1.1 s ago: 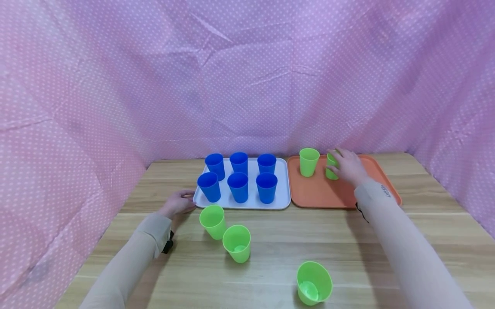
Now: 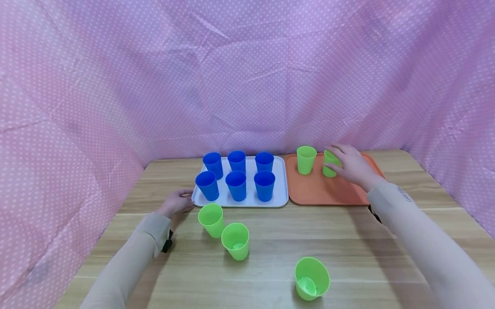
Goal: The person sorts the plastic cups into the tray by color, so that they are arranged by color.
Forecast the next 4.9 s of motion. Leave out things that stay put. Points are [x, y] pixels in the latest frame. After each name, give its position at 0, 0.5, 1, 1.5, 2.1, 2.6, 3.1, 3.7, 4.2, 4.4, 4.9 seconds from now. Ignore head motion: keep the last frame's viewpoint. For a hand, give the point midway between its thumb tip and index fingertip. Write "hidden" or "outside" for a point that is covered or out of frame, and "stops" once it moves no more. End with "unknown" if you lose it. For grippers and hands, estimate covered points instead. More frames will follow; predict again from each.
green plastic cup: [312, 279] [312, 279] [312, 279] [312, 279] [312, 279] [307, 274] [309, 267] [312, 239] [313, 227] [314, 224] [318, 220]
left hand: [189, 200] [190, 199] [190, 196] [190, 189] stops
right hand: [327, 157] [323, 166] [313, 174] [287, 199] [285, 253] [282, 273] [287, 273] [295, 244] [295, 225] [295, 221] [302, 220]

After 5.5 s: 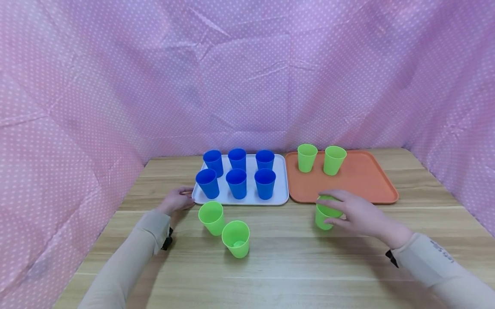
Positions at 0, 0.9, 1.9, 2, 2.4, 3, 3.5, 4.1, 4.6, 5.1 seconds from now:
green plastic cup: [328, 212] [351, 188] [364, 165] stops
right hand: [321, 215] [346, 183] [360, 157] [360, 157] [358, 154] [357, 155] [352, 159] [330, 169] [308, 181] [283, 186]

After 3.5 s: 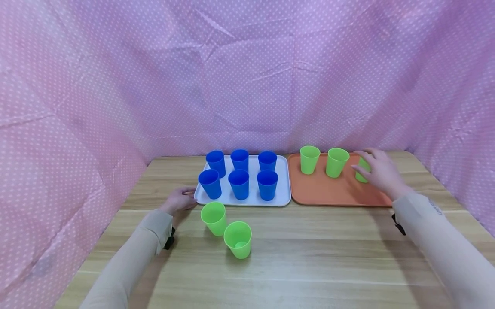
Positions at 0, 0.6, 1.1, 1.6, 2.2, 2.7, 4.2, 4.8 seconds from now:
green plastic cup: [238, 240] [238, 240] [238, 240] [238, 240] [238, 240] [238, 240] [239, 238] [246, 234]
left hand: [193, 198] [195, 199] [192, 197] [194, 190] [193, 187] [193, 192] [193, 198] [193, 193]
right hand: [355, 161] [333, 170] [310, 181] [285, 186] [252, 201] [231, 227] [227, 251] [232, 241]

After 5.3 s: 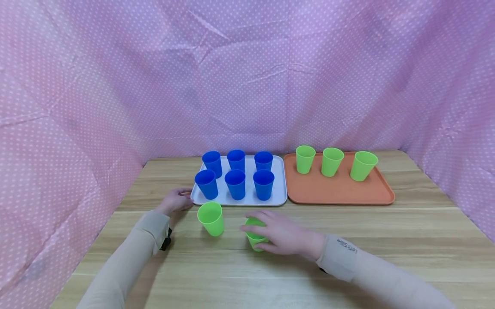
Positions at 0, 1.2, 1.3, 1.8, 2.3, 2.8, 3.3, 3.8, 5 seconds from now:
green plastic cup: [258, 233] [288, 230] [289, 230] [295, 215] [304, 192] [306, 182] stops
right hand: [245, 241] [276, 237] [277, 236] [284, 220] [296, 194] [297, 180] [299, 179] [299, 179] [288, 183]

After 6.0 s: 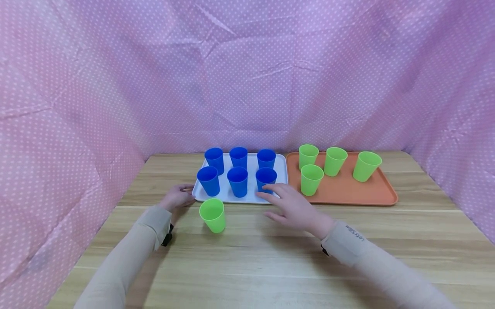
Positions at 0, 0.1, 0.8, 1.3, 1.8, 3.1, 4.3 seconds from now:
green plastic cup: [213, 215] [213, 215] [213, 215] [213, 215] [212, 215] [223, 219] [248, 224]
right hand: [259, 206] [255, 207] [225, 213] [208, 217] [199, 222] [208, 227] [233, 230]

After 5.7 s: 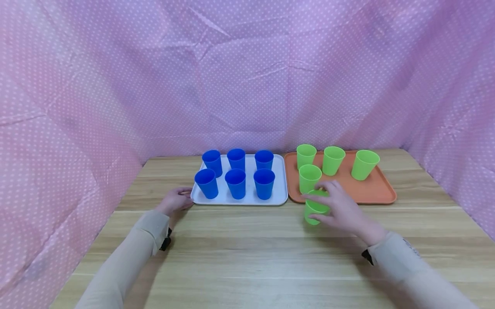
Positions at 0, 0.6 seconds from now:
green plastic cup: [316, 208] [339, 185]
right hand: [306, 210] [331, 183]

